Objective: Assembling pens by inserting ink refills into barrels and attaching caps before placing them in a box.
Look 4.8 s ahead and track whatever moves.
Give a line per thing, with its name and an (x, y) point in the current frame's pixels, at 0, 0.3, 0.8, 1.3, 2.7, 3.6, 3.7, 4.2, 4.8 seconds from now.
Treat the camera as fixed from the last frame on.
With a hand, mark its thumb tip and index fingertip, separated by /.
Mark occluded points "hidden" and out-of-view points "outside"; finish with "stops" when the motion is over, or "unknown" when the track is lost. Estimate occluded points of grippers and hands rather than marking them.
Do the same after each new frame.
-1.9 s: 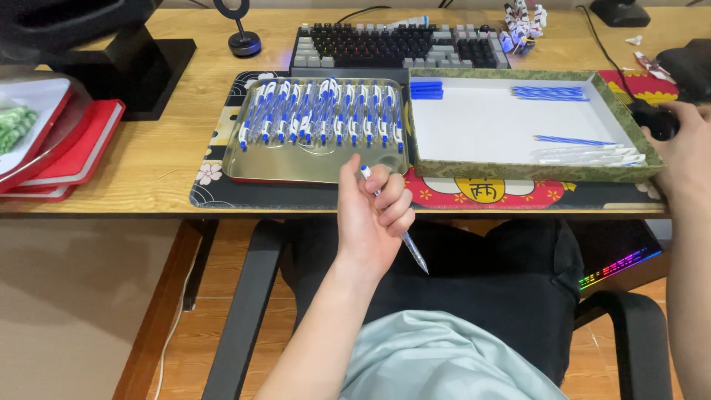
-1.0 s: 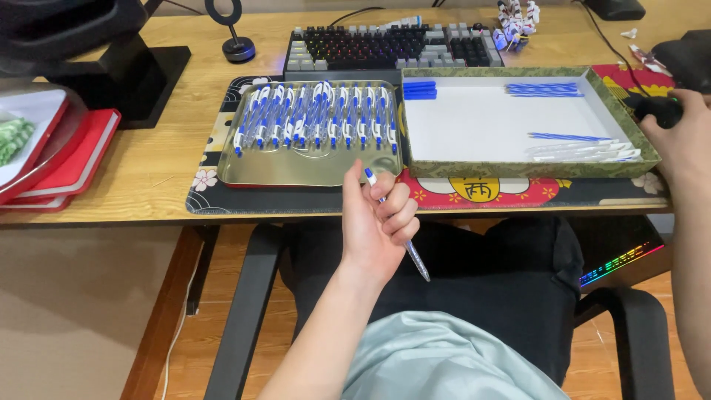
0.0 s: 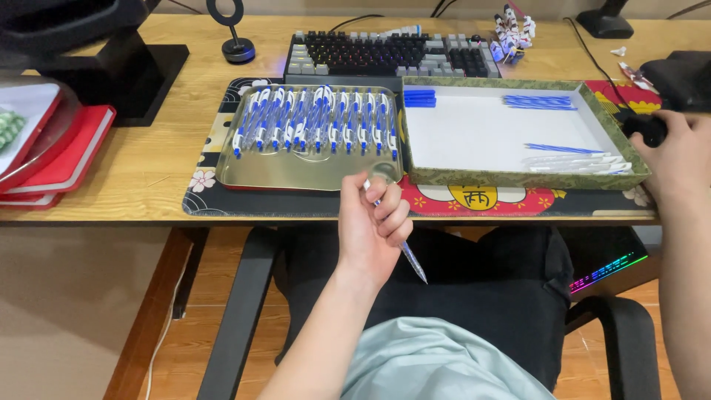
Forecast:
blue and white click pen: (397, 231) (395, 229) (398, 228) (396, 229) (321, 82) (328, 97) (328, 98) hidden hidden
left hand: (371, 174)/(370, 203) (367, 171)/(370, 203) (372, 171)/(378, 204) (367, 172)/(372, 204) (325, 94)/(324, 55) (326, 121)/(332, 125) (325, 121)/(333, 127) (348, 123)/(341, 127) (379, 116)/(370, 106)

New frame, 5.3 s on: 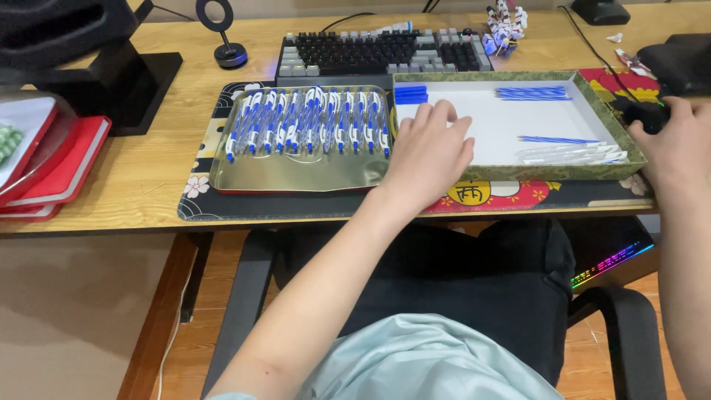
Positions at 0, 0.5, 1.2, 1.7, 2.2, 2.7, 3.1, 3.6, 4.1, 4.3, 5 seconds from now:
clear pen barrel with white clip: hidden hidden hidden hidden (567, 149) (509, 114) (427, 237) (471, 275) (432, 357) (435, 355) (449, 181)
small metal spring: hidden hidden (412, 161) (393, 120) (393, 120) (393, 120) (393, 120) (401, 121) (407, 122) (412, 126) hidden
left hand: (470, 142)/(466, 125) (467, 205)/(476, 179) (461, 212)/(469, 195) (459, 215)/(469, 199) (457, 214)/(466, 200) (438, 183)/(431, 145) (387, 156)/(408, 158) (464, 205)/(458, 232) (458, 349)/(431, 349) (425, 344)/(431, 342) (444, 210)/(456, 176)

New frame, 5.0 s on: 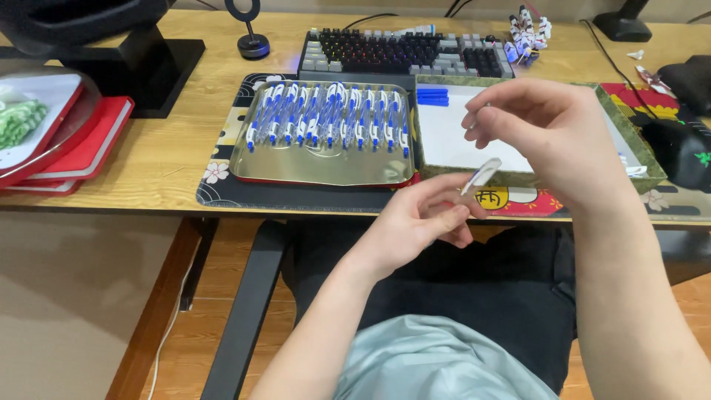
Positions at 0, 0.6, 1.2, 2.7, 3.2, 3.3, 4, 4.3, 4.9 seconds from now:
clear pen barrel with white clip: (471, 184) (449, 167) (448, 163) (445, 174) (448, 178) (449, 177) (429, 169) (417, 172) (421, 192)
thin blue ink refill: hidden hidden hidden (570, 155) (570, 159) (571, 156) (566, 110) (499, 174) (521, 155)
left hand: (465, 213)/(477, 180) (450, 183)/(455, 151) (449, 181)/(453, 147) (447, 185)/(461, 155) (447, 188)/(462, 160) (448, 189)/(463, 161) (441, 180)/(441, 165) (432, 173)/(441, 141) (455, 182)/(451, 189)
right hand: (474, 122)/(467, 120) (477, 126)/(466, 130) (480, 116)/(475, 135) (591, 136)/(580, 143) (592, 152)/(586, 157) (589, 153)/(587, 159) (583, 128)/(585, 126) (521, 168)/(506, 175) (531, 149)/(522, 156)

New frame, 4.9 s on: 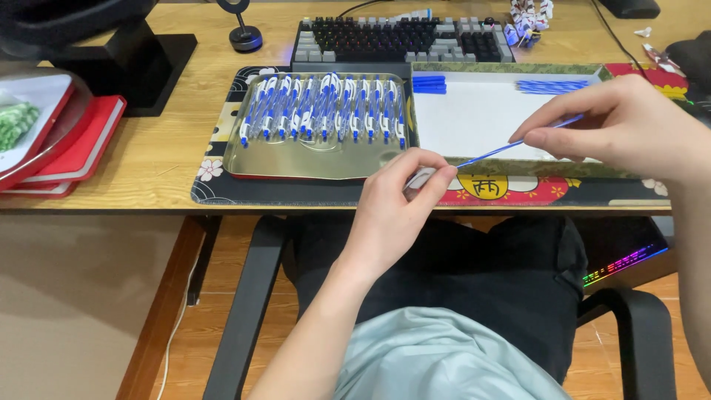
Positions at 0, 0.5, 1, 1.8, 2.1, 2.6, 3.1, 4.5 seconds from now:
thin blue ink refill: (520, 142) (498, 122) hidden hidden hidden hidden hidden hidden
blue pen plunger cap: hidden hidden hidden hidden hidden (426, 98) (437, 95) (455, 138)
left hand: (450, 173)/(447, 179) (438, 162)/(438, 176) (449, 168)/(440, 174) (450, 173)/(439, 176) (452, 175)/(441, 180) (454, 177)/(444, 180) (439, 167)/(441, 170) (433, 162)/(433, 159)
right hand: (530, 136)/(521, 143) (537, 92)/(522, 88) (454, 73)/(437, 90) (420, 114)/(427, 97) (421, 118)/(426, 104) (439, 115)/(438, 109) (443, 100)/(437, 101) (452, 136)/(453, 146)

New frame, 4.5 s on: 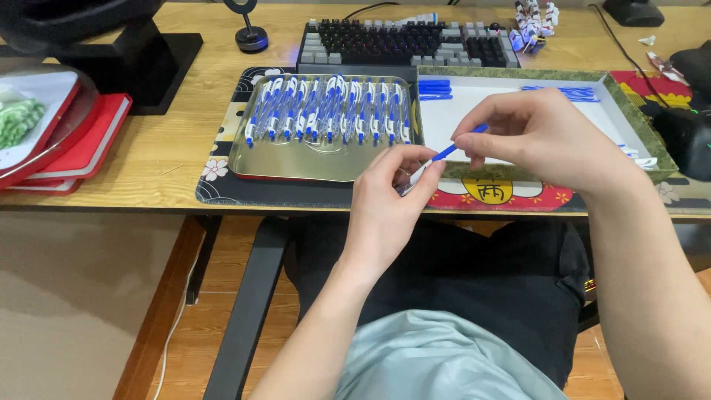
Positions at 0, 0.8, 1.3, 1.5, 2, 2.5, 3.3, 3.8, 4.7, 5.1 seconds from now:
clear pen barrel with white clip: (413, 181) (420, 178) (425, 166) (416, 173) (426, 186) (418, 178) (412, 161) (316, 83) (361, 103) hidden
blue pen plunger cap: (460, 143) (450, 149) (432, 157) (434, 156) (440, 154) (427, 145) (418, 131) (326, 57) (367, 99) hidden
left hand: (439, 166)/(438, 163) (442, 167)/(443, 164) (432, 160)/(437, 155) (428, 155)/(438, 179) (449, 173)/(451, 153) (437, 164)/(431, 123) (416, 144)/(419, 132) (313, 84)/(322, 71) (365, 105)/(372, 90) (369, 140)/(371, 120)
right hand: (457, 141)/(459, 151) (463, 139)/(459, 139) (445, 161)/(420, 160) (449, 174)/(416, 161) (466, 167)/(432, 131) (466, 161)/(435, 125) (475, 182)/(446, 166) (446, 199)/(421, 192) (457, 189)/(432, 185) (557, 115)/(546, 120)

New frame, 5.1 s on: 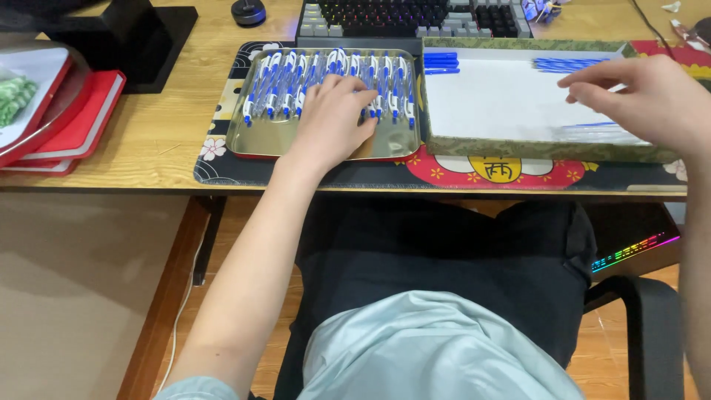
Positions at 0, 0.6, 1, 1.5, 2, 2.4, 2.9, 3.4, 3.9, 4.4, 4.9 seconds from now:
clear pen barrel with white clip: hidden (598, 134) (623, 28) (424, 91) (427, 103) (424, 106) (418, 105) (391, 98) (398, 165) (420, 151) (436, 141)
small metal spring: hidden hidden hidden hidden hidden hidden (445, 132) (448, 93) (435, 102) (438, 128) hidden
left hand: (373, 118)/(376, 96) (370, 117)/(370, 96) (379, 106)/(376, 88) (407, 118)/(422, 111) (410, 125)/(421, 119) (408, 126)/(419, 119) (403, 124)/(414, 116) (393, 113)/(394, 99) (410, 117)/(414, 154) (444, 140)/(454, 137) (438, 139)/(452, 141)
right hand: (574, 88)/(562, 94) (568, 133)/(570, 135) (577, 55)/(578, 53) (462, 105)/(450, 97) (436, 139)/(434, 135) (439, 137)/(435, 138) (446, 137)/(451, 135) (456, 96)/(451, 100) (444, 101)/(440, 104) (442, 126)/(438, 135) (459, 118)/(439, 112)

